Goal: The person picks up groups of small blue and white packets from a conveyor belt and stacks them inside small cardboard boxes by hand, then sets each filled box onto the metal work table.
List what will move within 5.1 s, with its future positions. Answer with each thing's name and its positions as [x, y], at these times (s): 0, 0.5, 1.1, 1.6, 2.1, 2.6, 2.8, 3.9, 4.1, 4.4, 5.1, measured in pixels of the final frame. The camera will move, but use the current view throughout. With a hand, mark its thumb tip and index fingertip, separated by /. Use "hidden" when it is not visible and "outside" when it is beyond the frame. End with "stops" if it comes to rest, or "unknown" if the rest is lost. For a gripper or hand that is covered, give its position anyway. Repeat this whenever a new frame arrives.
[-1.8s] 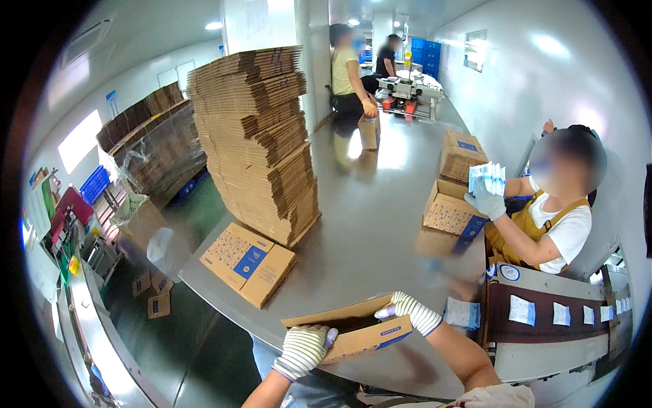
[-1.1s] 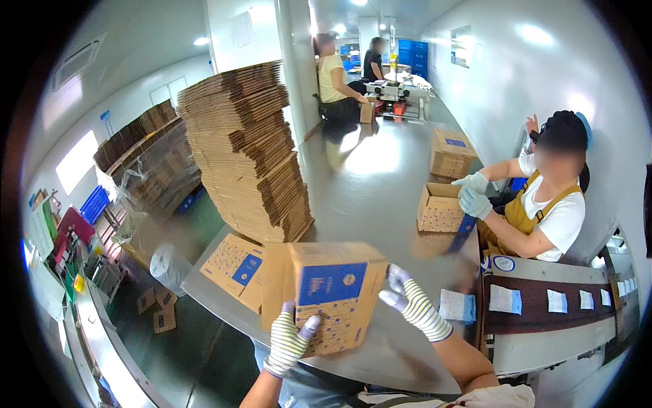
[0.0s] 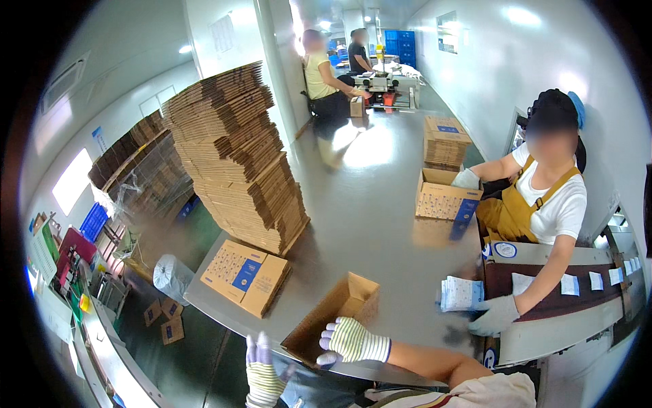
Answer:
brown cardboard box with blue label: [332, 319] [329, 307] [324, 305] stops
left hand: [296, 367]/[267, 337] [337, 366]/[326, 362] [334, 360]/[326, 361] [338, 354]/[331, 351] [337, 357]/[326, 353] [335, 353]/[325, 349] [336, 354]/[325, 351] [336, 353]/[324, 351] [335, 353]/[324, 349] [337, 350]/[328, 346] [340, 349]/[327, 345]
right hand: [319, 360]/[333, 346] [331, 335]/[330, 328] [324, 331]/[325, 328] [325, 327]/[325, 326] [323, 326]/[325, 325] [322, 324]/[326, 323] [321, 322]/[322, 322] [321, 321]/[326, 321] [320, 320]/[324, 321] [322, 316]/[327, 321] [322, 315]/[322, 307]

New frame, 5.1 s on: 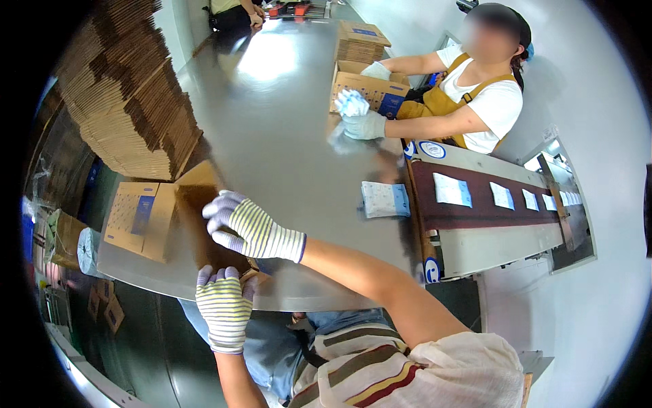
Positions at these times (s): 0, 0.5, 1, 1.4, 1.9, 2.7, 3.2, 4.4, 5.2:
brown cardboard box with blue label: [214, 224] [214, 224] [214, 222] [211, 226] [195, 219] [222, 233] [215, 227] [220, 238] [213, 241]
bunch of blue and white packets: [385, 200] [385, 200] [388, 197] [354, 247] [220, 205] [245, 255] [246, 274] [247, 280] [250, 282]
bunch of blue and white packets: hidden hidden hidden hidden [379, 200] [379, 200] [379, 200] [384, 213] [287, 205]
left hand: [253, 281]/[235, 279] [256, 275]/[237, 271] [254, 274]/[237, 271] [253, 276]/[237, 273] [257, 271]/[241, 261] [223, 223]/[220, 222] [249, 255]/[239, 257] [244, 260]/[233, 260] [247, 258]/[235, 263]
right hand: [218, 239]/[216, 229] [353, 182]/[354, 173] [398, 182]/[387, 168] [362, 252]/[358, 219] [215, 230]/[201, 203] [260, 281]/[238, 221] [258, 286]/[241, 236] [398, 216]/[388, 200] [275, 231]/[267, 202]

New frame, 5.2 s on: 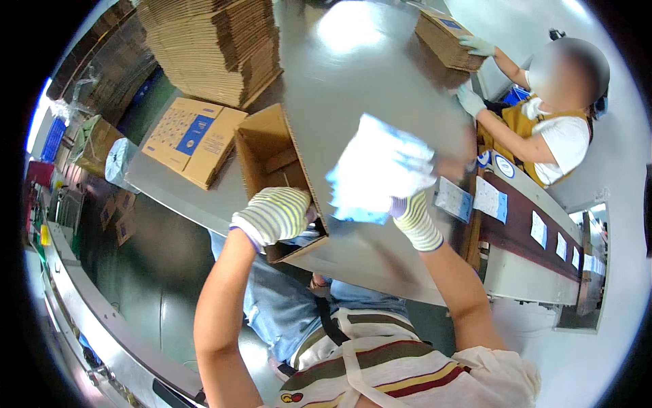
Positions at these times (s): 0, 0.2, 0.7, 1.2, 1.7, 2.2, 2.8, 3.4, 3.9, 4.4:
brown cardboard box with blue label: [280, 182] [285, 196] [289, 201] [280, 192] [316, 177] [305, 187] [296, 188] [286, 205] [270, 200] [337, 43]
bunch of blue and white packets: [303, 236] [309, 235] [326, 230] [293, 233] [286, 230] [295, 236] [302, 239] [318, 246] hidden hidden
bunch of blue and white packets: [377, 171] [288, 136] [269, 161] [282, 195] [297, 207] [301, 219] [304, 219] [321, 229] hidden hidden
bunch of blue and white packets: [453, 199] [453, 199] [453, 199] [453, 199] [453, 199] [456, 197] [392, 231] [264, 151] [299, 161] [354, 33]
left hand: [313, 211]/[295, 212] [320, 212]/[310, 202] [334, 221]/[318, 218] [292, 154]/[288, 150] [307, 189]/[293, 183] [297, 199]/[289, 183] [310, 199]/[295, 187] [323, 208]/[307, 199] [330, 213]/[319, 199] [240, 156]/[231, 137]
right hand: [355, 193]/[356, 161] [275, 170]/[276, 126] [292, 185]/[291, 148] [306, 263]/[300, 210] [314, 246]/[313, 229] [469, 182]/[464, 168] [392, 246]/[395, 216] [275, 172]/[276, 119] [314, 289]/[310, 267] [336, 83]/[341, 52]

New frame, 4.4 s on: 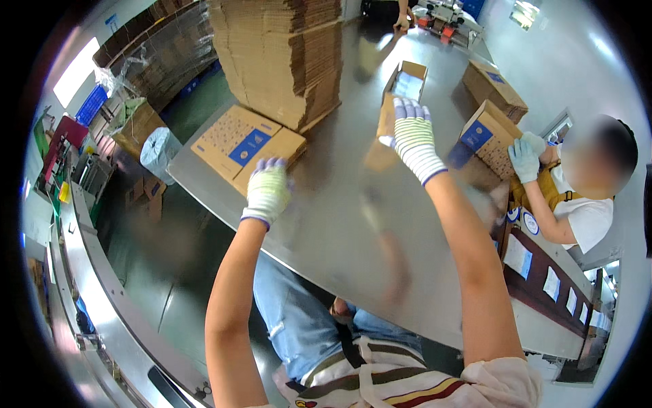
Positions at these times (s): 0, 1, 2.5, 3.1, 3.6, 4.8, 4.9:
brown cardboard box with blue label: [401, 100] [452, 46] [452, 46] [452, 46] hidden hidden hidden
brown cardboard box with blue label: [248, 148] [357, 232] [322, 197] [351, 243] [364, 254] [355, 257] [351, 259]
left hand: [288, 181]/[282, 162] [280, 229]/[281, 225] [328, 237]/[308, 217] [353, 285]/[349, 265] [348, 285]/[344, 237] [434, 343]/[442, 274] [424, 346]/[430, 275]
right hand: [386, 129]/[394, 102] [434, 171]/[429, 166] [421, 205]/[426, 180] [334, 258]/[353, 239] [350, 282]/[359, 264] [339, 296]/[350, 278] [335, 298]/[348, 279]

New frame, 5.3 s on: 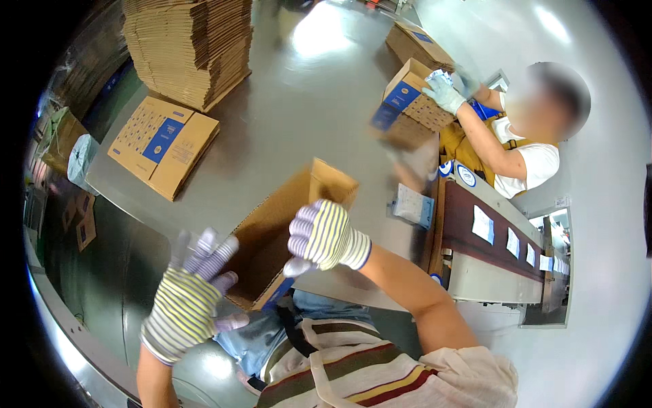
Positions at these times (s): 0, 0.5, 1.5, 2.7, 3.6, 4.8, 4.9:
brown cardboard box with blue label: [287, 235] [288, 203] [281, 190] [278, 192] [281, 193] [254, 186] [256, 184]
left hand: [246, 317]/[232, 281] [289, 292]/[302, 265] [312, 272]/[306, 260] [312, 273]/[305, 261] [312, 272]/[307, 260] [287, 266]/[295, 240] [286, 265]/[294, 239]
right hand: [282, 268]/[304, 242] [303, 202]/[300, 177] [297, 189]/[290, 159] unknown

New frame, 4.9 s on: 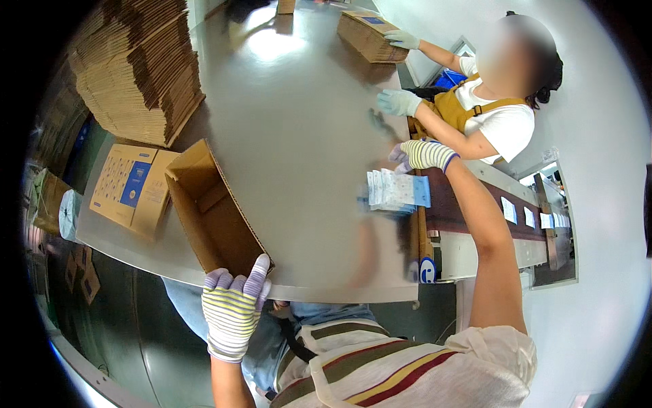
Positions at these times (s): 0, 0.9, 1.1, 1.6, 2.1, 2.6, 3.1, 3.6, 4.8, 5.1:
brown cardboard box with blue label: [217, 212] [215, 211] [207, 200] [222, 225] [215, 225] [214, 220] [217, 219] [216, 227] [233, 219] [222, 224]
bunch of blue and white packets: [393, 191] [251, 208] [215, 227] [232, 253] [242, 275] [237, 274] [250, 266] [244, 280] [236, 273] [238, 274]
bunch of blue and white packets: hidden hidden [386, 194] [386, 194] [386, 194] [386, 194] [394, 190] [343, 252] [239, 227] [236, 238]
left hand: [263, 283]/[262, 258] [263, 283]/[268, 255] [260, 282]/[267, 251] [220, 207]/[220, 192] [256, 248]/[247, 241] [255, 270]/[245, 249] [261, 258]/[237, 249] [260, 253]/[247, 251] [233, 181]/[231, 178] [236, 216]/[236, 215]
right hand: [396, 168]/[391, 161] [291, 224]/[281, 188] [230, 240]/[221, 206] [267, 257]/[241, 209] [269, 283]/[249, 242] [312, 221]/[310, 183] [411, 172]/[397, 159] [359, 265]/[354, 223] [256, 273]/[237, 211] [260, 287]/[252, 279]

